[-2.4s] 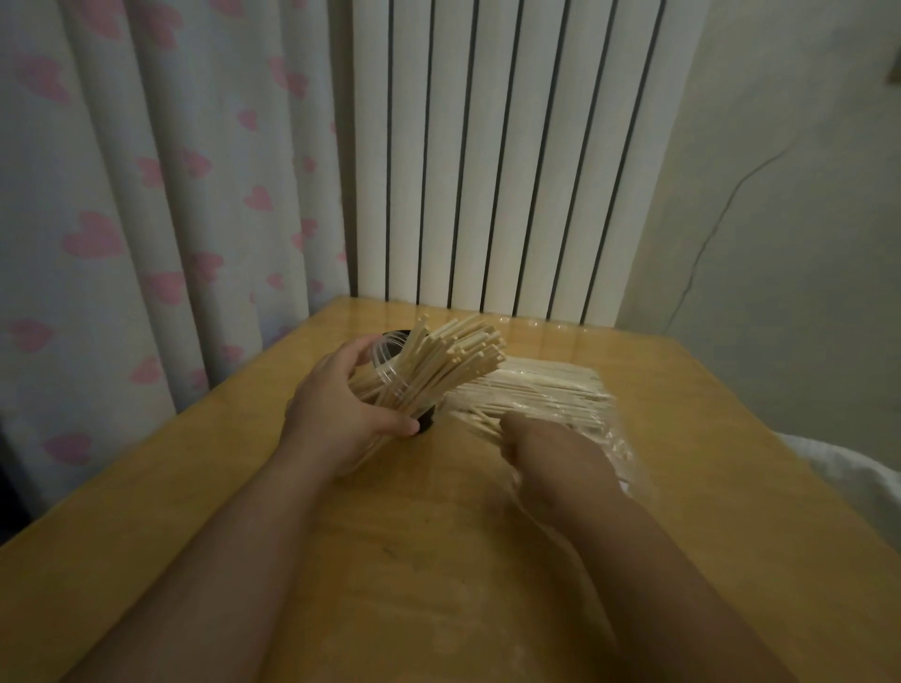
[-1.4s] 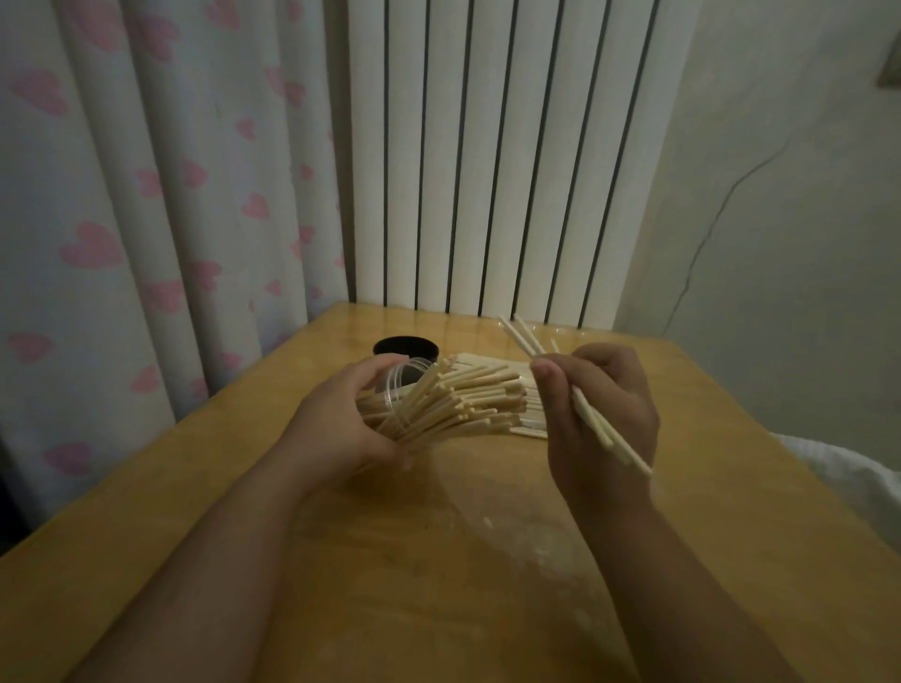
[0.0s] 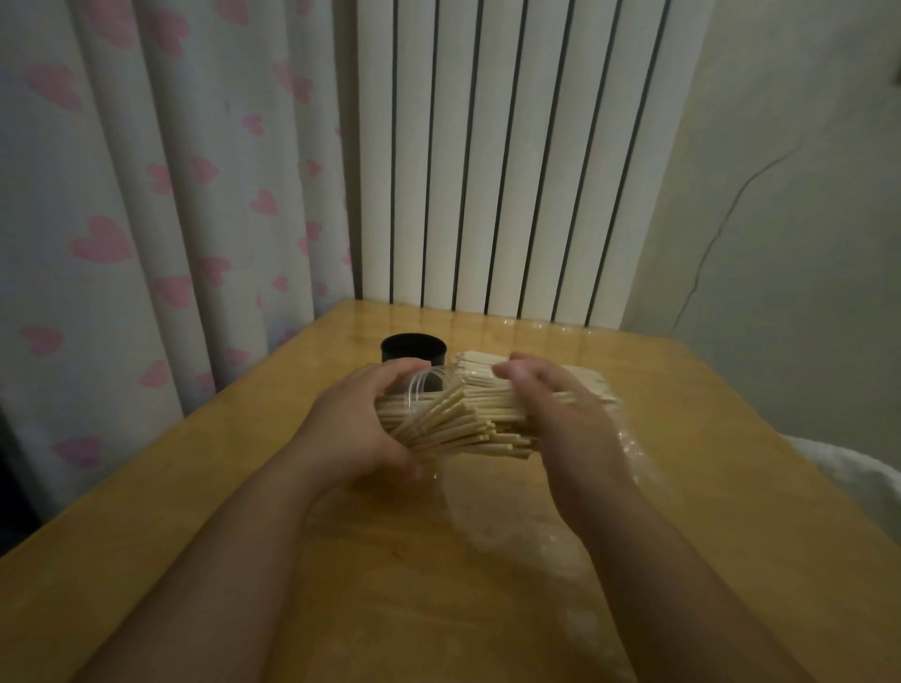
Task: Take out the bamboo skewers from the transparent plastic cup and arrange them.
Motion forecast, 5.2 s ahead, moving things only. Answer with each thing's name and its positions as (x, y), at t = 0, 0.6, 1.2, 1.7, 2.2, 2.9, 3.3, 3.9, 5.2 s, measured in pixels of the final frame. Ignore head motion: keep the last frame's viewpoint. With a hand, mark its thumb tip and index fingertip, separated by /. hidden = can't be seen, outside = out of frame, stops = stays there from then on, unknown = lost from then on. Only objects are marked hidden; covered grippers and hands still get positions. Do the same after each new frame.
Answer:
clear plastic cup of bamboo skewers: (400, 410) (397, 407) (384, 397) (385, 390) (385, 388) (388, 392) stops
clear plastic bag of bamboo skewers: (535, 408) (535, 408) (535, 408) (528, 411) (525, 407) (527, 438) stops
left hand: (425, 479)/(434, 358) (424, 472)/(423, 352) (421, 429)/(389, 335) (429, 424)/(380, 330) (430, 425)/(381, 329) (435, 433)/(389, 332) (425, 439)/(392, 336) stops
right hand: (512, 375)/(492, 367) (556, 368)/(520, 361) (504, 461)/(500, 427) (492, 423)/(504, 378) (467, 433)/(506, 399) (481, 488)/(498, 428) (491, 495)/(488, 471) (491, 487)/(492, 472) (495, 489)/(494, 480)

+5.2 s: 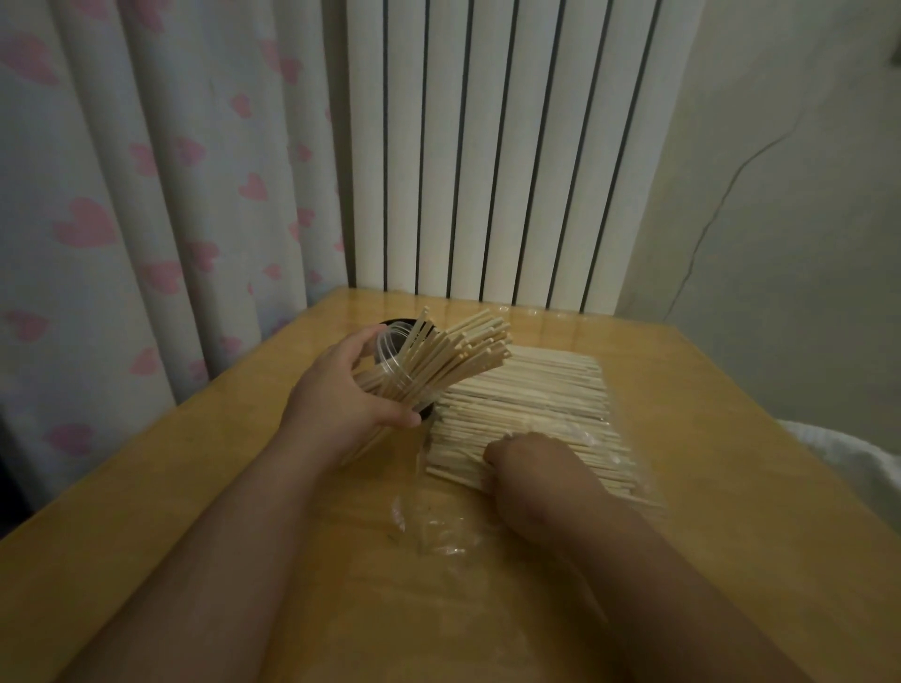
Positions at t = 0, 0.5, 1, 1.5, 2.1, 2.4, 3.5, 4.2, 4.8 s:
clear plastic cup of bamboo skewers: (380, 382) (379, 380) (375, 379) (389, 399) (385, 395) (391, 396) (389, 392) (376, 378) (378, 380)
small bunch of bamboo skewers: (535, 476) (541, 460) (570, 411) (567, 387) (575, 380) (551, 385) (457, 381) hidden hidden
left hand: (422, 422)/(387, 320) (420, 420)/(381, 319) (414, 435)/(386, 330) (403, 463)/(423, 355) (409, 456)/(414, 343) (411, 454)/(417, 341) (412, 452)/(411, 337) (421, 436)/(391, 324) (419, 437)/(393, 323)
right hand: (491, 472)/(489, 463) (493, 444)/(492, 440) (509, 376)/(531, 410) (534, 351)/(535, 365) (581, 338)/(548, 366) (553, 346)/(528, 377) (536, 354)/(507, 337) (488, 461)/(474, 437) (485, 467)/(481, 450)

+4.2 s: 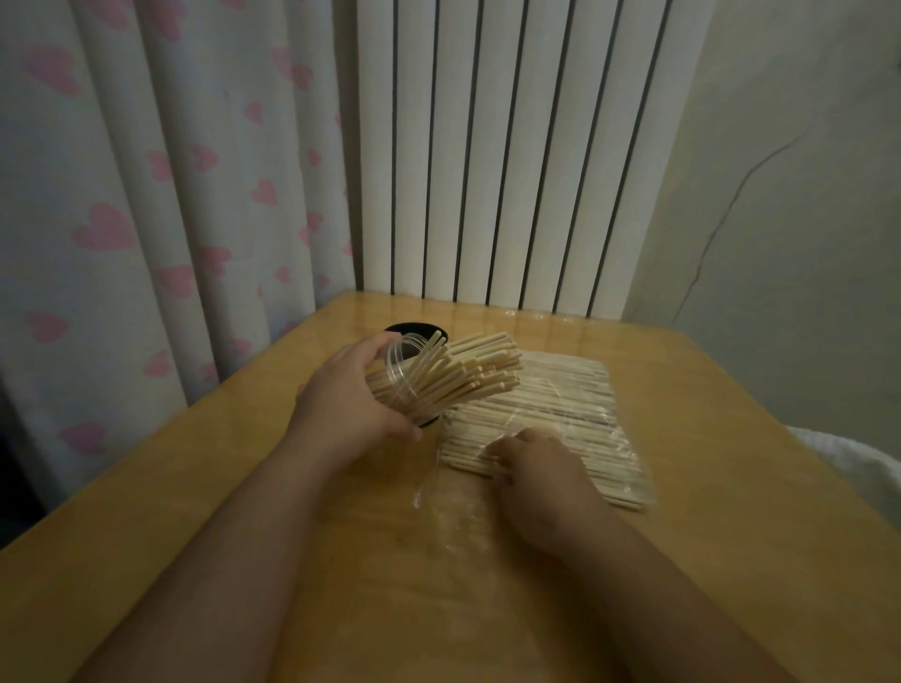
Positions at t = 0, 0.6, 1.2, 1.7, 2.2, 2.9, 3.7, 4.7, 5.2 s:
clear plastic cup of bamboo skewers: (386, 382) (387, 384) (388, 383) (388, 382) (385, 381) (383, 381) (398, 398) (392, 389) (381, 380)
small bunch of bamboo skewers: hidden hidden (542, 480) (549, 489) (552, 470) (551, 411) (531, 386) hidden hidden
left hand: (430, 440)/(401, 328) (428, 441)/(403, 327) (428, 443)/(403, 329) (427, 441)/(404, 328) (426, 438)/(399, 327) (415, 442)/(404, 337) (418, 455)/(421, 347) (420, 447)/(410, 335) (421, 439)/(396, 328)
right hand: (496, 465)/(482, 441) (493, 471)/(488, 454) (491, 477)/(493, 462) (501, 473)/(501, 464) (495, 439)/(486, 438) (522, 358)/(535, 387) (550, 348)/(521, 370) (544, 374)/(528, 361) (515, 442)/(493, 434)

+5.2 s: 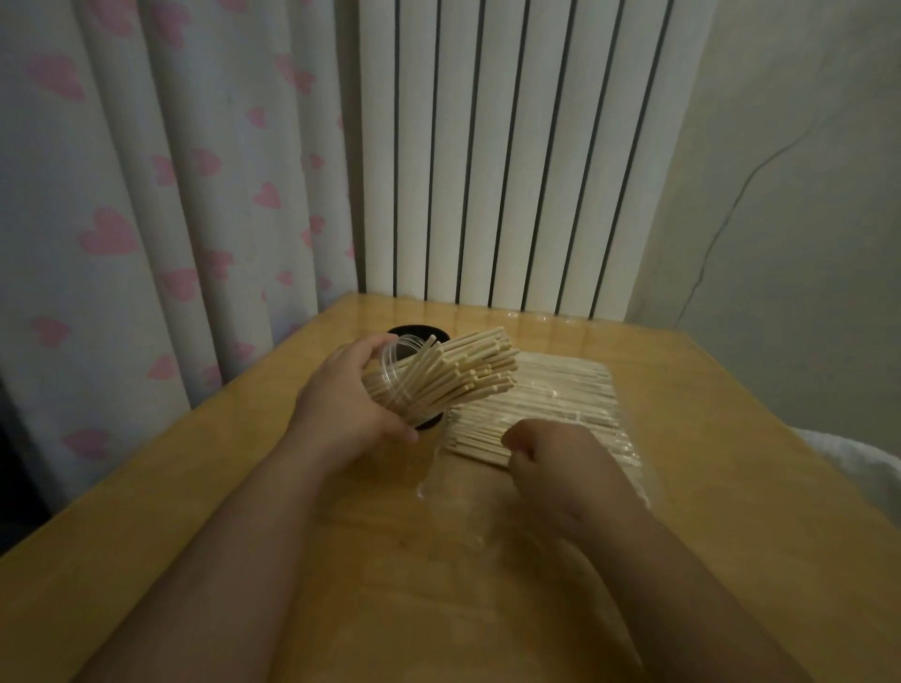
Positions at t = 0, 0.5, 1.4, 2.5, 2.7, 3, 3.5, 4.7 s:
clear plastic cup of bamboo skewers: (383, 383) (386, 384) (386, 383) (385, 384) (385, 383) (383, 384) (393, 392) (397, 396)
small bunch of bamboo skewers: hidden hidden (548, 479) (565, 440) (569, 420) (579, 399) (558, 391) (460, 387)
left hand: (423, 442)/(398, 330) (422, 443)/(399, 332) (425, 443)/(397, 331) (423, 442)/(399, 332) (418, 442)/(401, 331) (416, 448)/(403, 337) (418, 460)/(420, 346) (421, 459)/(423, 348)
right hand: (517, 445)/(495, 436) (495, 461)/(494, 453) (488, 464)/(498, 458) (485, 423)/(502, 432) (483, 416)/(516, 442) (531, 357)/(537, 381) (517, 358)/(522, 346) (516, 354)/(512, 330)

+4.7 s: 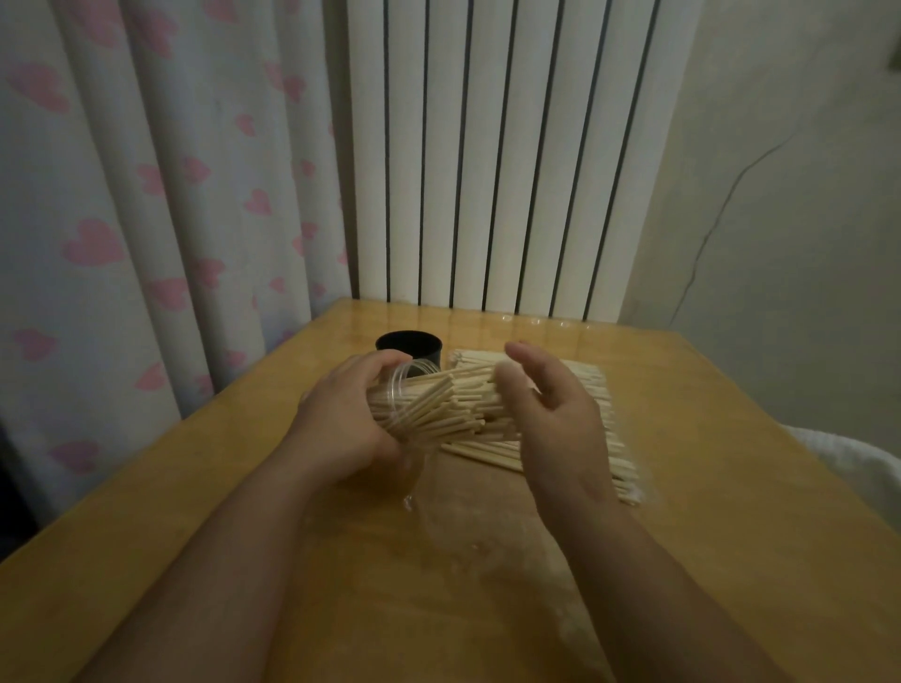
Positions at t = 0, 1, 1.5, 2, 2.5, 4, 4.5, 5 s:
clear plastic cup of bamboo skewers: (389, 403) (378, 392) (376, 392) (377, 392) (376, 393) (368, 389) (374, 392) (381, 399)
small bunch of bamboo skewers: hidden hidden hidden hidden (541, 485) (556, 466) (541, 418) (575, 401)
left hand: (414, 466)/(414, 354) (415, 452)/(395, 341) (417, 453)/(392, 342) (416, 454)/(393, 343) (414, 453)/(392, 341) (420, 448)/(387, 338) (409, 456)/(394, 344) (412, 460)/(405, 348)
right hand: (506, 359)/(502, 335) (502, 426)/(486, 425) (503, 464)/(490, 453) (501, 460)/(483, 456) (485, 467)/(487, 466) (464, 426)/(497, 442) (500, 379)/(516, 407) (551, 360)/(538, 364)

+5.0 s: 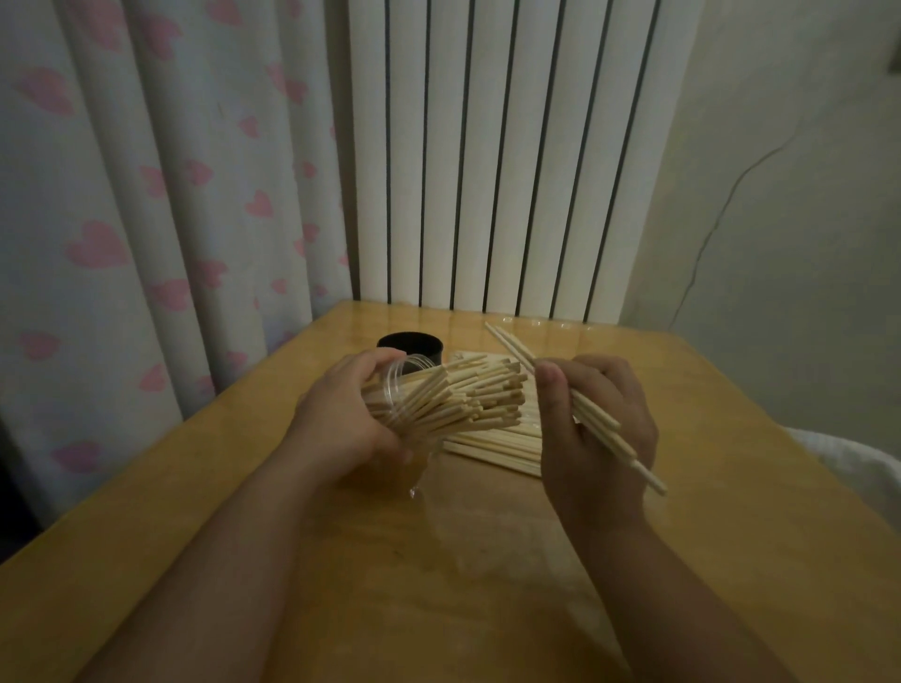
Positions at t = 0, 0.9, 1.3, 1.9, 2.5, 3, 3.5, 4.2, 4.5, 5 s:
small bunch of bamboo skewers: (576, 403) (488, 396) (463, 401) hidden hidden hidden hidden hidden hidden hidden
small bunch of bamboo skewers: hidden hidden hidden hidden hidden hidden (541, 480) (544, 459) (560, 463) (546, 420)
left hand: (414, 461)/(407, 349) (421, 472)/(417, 355) (421, 473)/(418, 355) (420, 460)/(407, 347) (418, 453)/(393, 342) (420, 453)/(397, 341) (419, 454)/(396, 343) (417, 451)/(394, 342) (413, 443)/(380, 338) (411, 456)/(396, 344)
right hand: (552, 361)/(539, 365) (562, 365)/(522, 352) (567, 360)/(527, 343) (543, 390)/(529, 391) (499, 465)/(488, 437) (493, 454)/(490, 453) (493, 467)/(493, 455) (506, 433)/(498, 435) (480, 422)/(496, 435) (510, 375)/(523, 404)

